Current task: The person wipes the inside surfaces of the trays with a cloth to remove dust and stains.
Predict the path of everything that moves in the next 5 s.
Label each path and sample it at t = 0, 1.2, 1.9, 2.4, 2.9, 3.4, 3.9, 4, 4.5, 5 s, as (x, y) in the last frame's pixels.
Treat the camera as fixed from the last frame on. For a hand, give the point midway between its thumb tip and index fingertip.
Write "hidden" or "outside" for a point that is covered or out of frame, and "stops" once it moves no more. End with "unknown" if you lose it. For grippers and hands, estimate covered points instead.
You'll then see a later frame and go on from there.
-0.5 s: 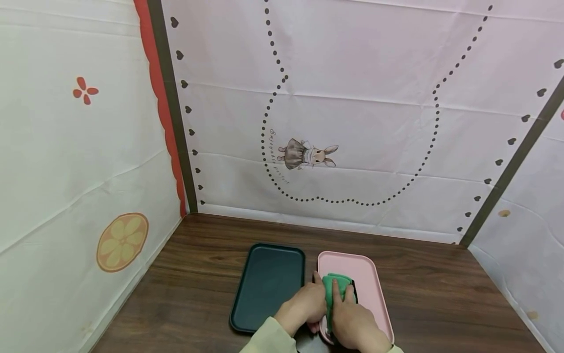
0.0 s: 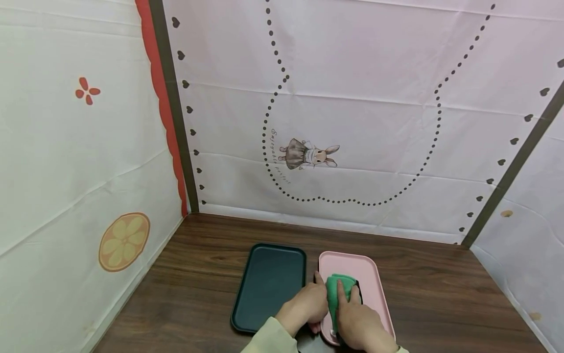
green cleaning cloth: (342, 298) (355, 299) (361, 301) (362, 300) (360, 298) (363, 289) (376, 283) (378, 281) (390, 277) (400, 277)
right hand: (326, 295) (338, 296) (344, 298) (344, 297) (345, 290) (349, 281) (363, 274) (367, 273) (381, 267) (392, 265)

